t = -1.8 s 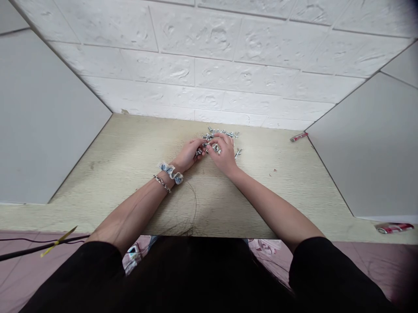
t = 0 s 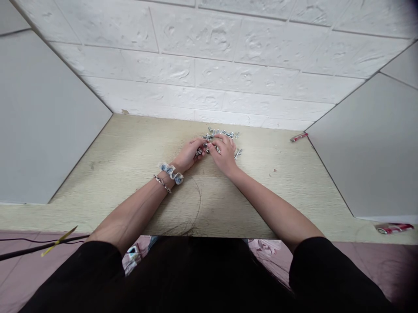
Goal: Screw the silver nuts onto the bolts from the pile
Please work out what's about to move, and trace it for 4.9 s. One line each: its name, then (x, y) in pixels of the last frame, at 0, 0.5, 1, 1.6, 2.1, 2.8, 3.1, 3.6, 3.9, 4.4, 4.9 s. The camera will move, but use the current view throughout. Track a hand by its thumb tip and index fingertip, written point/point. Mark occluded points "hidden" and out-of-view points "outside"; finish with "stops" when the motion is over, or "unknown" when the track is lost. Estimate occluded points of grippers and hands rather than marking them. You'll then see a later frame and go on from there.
right hand: (208, 143)/(209, 148) (208, 147)/(207, 143) (208, 148)/(204, 152) (208, 143)/(208, 149) (208, 145)/(206, 142) (213, 141)/(208, 149) (211, 141)/(209, 146) (210, 142)/(207, 141) (208, 146)/(207, 145) (206, 153)/(205, 155) (202, 155)/(202, 159)

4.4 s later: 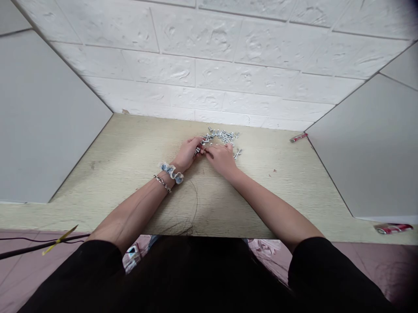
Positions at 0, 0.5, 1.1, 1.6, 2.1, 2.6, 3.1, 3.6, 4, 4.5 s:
silver bolt: (202, 142) (203, 142) (202, 142) (207, 142) (210, 142) (209, 142) (202, 137) (203, 138) (211, 141) (211, 142)
left hand: (204, 139)/(206, 142) (203, 140)/(206, 142) (202, 139)/(206, 141) (207, 140)/(208, 147) (211, 141)/(212, 146) (211, 141)/(213, 145) (200, 132)/(203, 136) (202, 135)/(204, 136) (212, 142)/(213, 144) (211, 143)/(214, 144)
right hand: (206, 152)/(205, 155) (202, 155)/(202, 159) (203, 153)/(202, 156) (209, 144)/(206, 146) (206, 148)/(209, 138) (209, 147)/(210, 138) (205, 151)/(204, 148) (204, 150)/(204, 150) (212, 141)/(210, 139) (214, 143)/(209, 140)

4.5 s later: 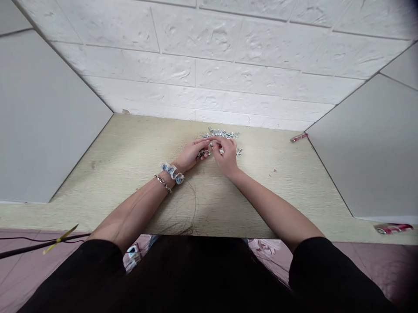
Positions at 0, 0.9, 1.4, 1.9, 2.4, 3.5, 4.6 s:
left hand: (211, 142)/(214, 144) (205, 140)/(206, 137) (209, 144)/(210, 139) (210, 146)/(212, 136) (211, 144)/(213, 139) (210, 136)/(203, 151) (213, 140)/(213, 146)
right hand: (214, 143)/(209, 140) (211, 147)/(209, 145) (212, 146)/(210, 143) (206, 149)/(202, 143) (209, 147)/(204, 146) stops

